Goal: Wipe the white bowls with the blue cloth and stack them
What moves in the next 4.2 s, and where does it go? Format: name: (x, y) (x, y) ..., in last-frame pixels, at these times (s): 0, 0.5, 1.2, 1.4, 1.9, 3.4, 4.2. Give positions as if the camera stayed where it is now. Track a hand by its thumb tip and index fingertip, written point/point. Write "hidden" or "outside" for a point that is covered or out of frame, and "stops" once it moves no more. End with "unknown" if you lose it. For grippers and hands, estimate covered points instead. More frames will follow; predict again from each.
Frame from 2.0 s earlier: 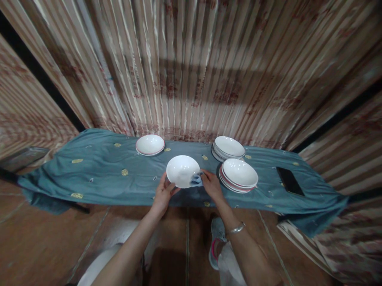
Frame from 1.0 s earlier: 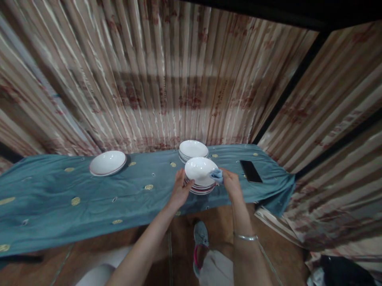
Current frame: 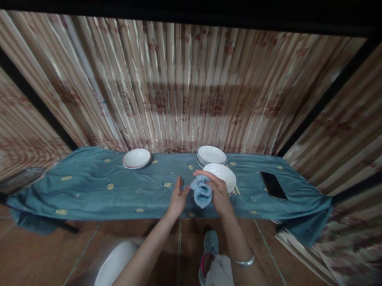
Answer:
blue cloth: (201, 191) (156, 189) (150, 173) (149, 170) (148, 169) (154, 188) (149, 174)
small white bowl with red rim and pattern: (137, 158) (137, 158) (137, 158) (137, 159) (138, 159) (147, 182) (153, 179)
left hand: (189, 184)/(181, 175) (145, 182)/(141, 178) (137, 188)/(135, 184) (143, 185)/(139, 182) (149, 182)/(144, 179) (144, 187)/(145, 182) (148, 187)/(147, 179)
right hand: (204, 181)/(196, 172) (153, 177)/(151, 184) (147, 162)/(151, 167) (145, 160)/(153, 161) (149, 159)/(151, 160) (157, 185)/(155, 179) (151, 182)/(147, 172)

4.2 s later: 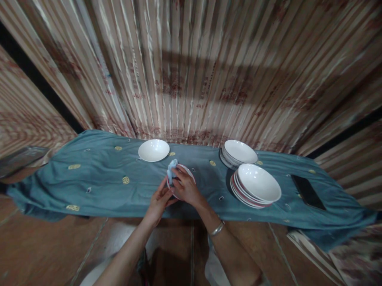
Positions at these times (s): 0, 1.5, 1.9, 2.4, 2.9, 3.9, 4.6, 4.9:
blue cloth: (172, 170) (178, 192) (176, 175) (184, 181) (182, 194) (183, 175) (184, 197) (176, 181)
right hand: (175, 180)/(169, 167) (179, 188)/(169, 189) (179, 182)/(173, 172) (188, 185)/(185, 187) (183, 189)/(174, 193) (188, 182)/(184, 175) (183, 190)/(178, 195) (177, 185)/(172, 182)

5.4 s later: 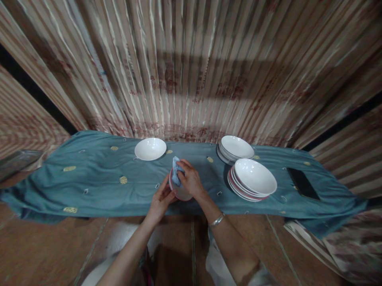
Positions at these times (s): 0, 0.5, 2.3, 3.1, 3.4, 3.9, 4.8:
blue cloth: (176, 170) (188, 177) (177, 187) (191, 173) (181, 169) (182, 185) (184, 163)
small white bowl with red rim and pattern: (180, 182) (181, 180) (186, 173) (185, 175) (185, 173) (186, 173) (184, 176)
left hand: (176, 190)/(170, 174) (175, 187)/(168, 174) (173, 177)/(174, 171) (179, 179)/(174, 170) stops
right hand: (180, 171)/(174, 162) (193, 174)/(192, 172) (178, 182)/(172, 180) (195, 176)/(191, 175) (185, 175)/(181, 164) (184, 189)/(179, 189) (185, 172)/(183, 162)

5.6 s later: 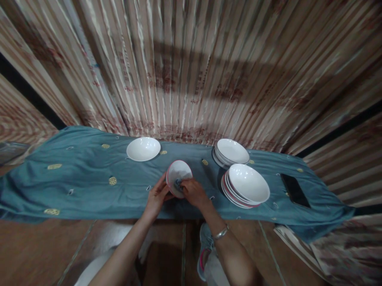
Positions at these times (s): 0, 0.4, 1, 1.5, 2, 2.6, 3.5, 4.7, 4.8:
blue cloth: (178, 184) (180, 172) (173, 187) (186, 182) (195, 178) (194, 175) (165, 174) (182, 170) (181, 171)
small white bowl with red rim and pattern: (179, 177) (178, 179) (179, 176) (174, 177) (170, 178) (169, 174) (178, 173) (168, 177) (166, 177)
left hand: (171, 183)/(167, 172) (172, 184)/(168, 173) (171, 183)/(167, 173) (165, 179)/(163, 172) (166, 185)/(153, 171) (173, 188)/(178, 187) (168, 180)/(168, 179) (155, 176)/(158, 176) (153, 176)/(157, 174)
right hand: (185, 187)/(178, 189) (182, 181)/(176, 174) (172, 188)/(169, 187) (183, 183)/(182, 181) (197, 170)/(194, 171) (196, 171)/(193, 167) (167, 184)/(166, 169) (184, 169)/(178, 167) (183, 170)/(176, 168)

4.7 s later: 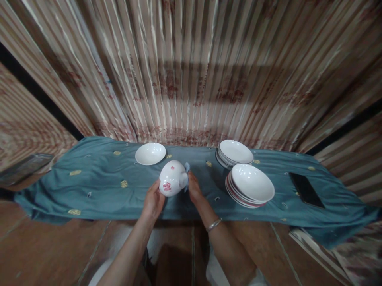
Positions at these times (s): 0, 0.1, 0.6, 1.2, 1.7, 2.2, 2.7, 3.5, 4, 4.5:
blue cloth: (187, 172) (186, 173) (182, 174) (172, 179) (179, 170) (179, 176) (180, 181) (175, 173) (190, 172) (186, 175)
small white bowl with red rim and pattern: (173, 178) (172, 178) (166, 180) (165, 177) (173, 180) (172, 180) (166, 179) (171, 178) (177, 179) (172, 179)
left hand: (162, 178)/(165, 178) (160, 178)/(164, 176) (156, 178)/(158, 173) (157, 176)/(161, 173) (169, 180)/(170, 177) (165, 178)/(166, 178) (156, 179)/(159, 172) (167, 178)/(168, 177) (172, 180)/(173, 179) (165, 177)/(165, 177)
right hand: (189, 171)/(183, 169) (188, 172)/(182, 171) (178, 182)/(181, 172) (170, 193)/(174, 176) (180, 177)/(181, 168) unknown

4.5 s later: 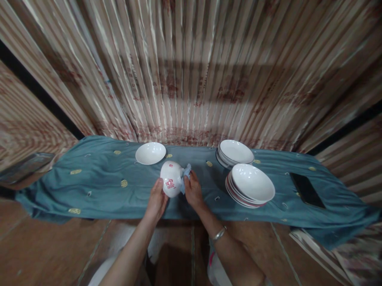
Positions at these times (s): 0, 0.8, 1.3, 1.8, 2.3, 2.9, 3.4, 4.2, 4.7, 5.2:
blue cloth: (186, 175) (180, 177) (184, 174) (182, 177) (184, 174) (176, 170) (171, 171) (190, 171) (188, 163) (187, 161)
small white bowl with red rim and pattern: (172, 179) (169, 179) (171, 179) (170, 179) (171, 179) (172, 179) (173, 185) (179, 181) (181, 179) (182, 179)
left hand: (165, 177)/(165, 176) (160, 178)/(161, 176) (163, 177)/(164, 176) (161, 178)/(162, 178) (163, 177)/(164, 177) (167, 179)/(170, 177) (171, 183)/(174, 180) (170, 185)/(172, 185) (173, 181)/(180, 183) (176, 183)/(177, 178)
right hand: (186, 176)/(183, 169) (185, 184)/(178, 178) (186, 182)/(180, 172) (185, 184)/(179, 181) (187, 181)/(181, 174) (180, 181)/(173, 174) (176, 178)/(172, 167) (188, 167)/(184, 172) (190, 162)/(187, 165) (190, 161)/(186, 160)

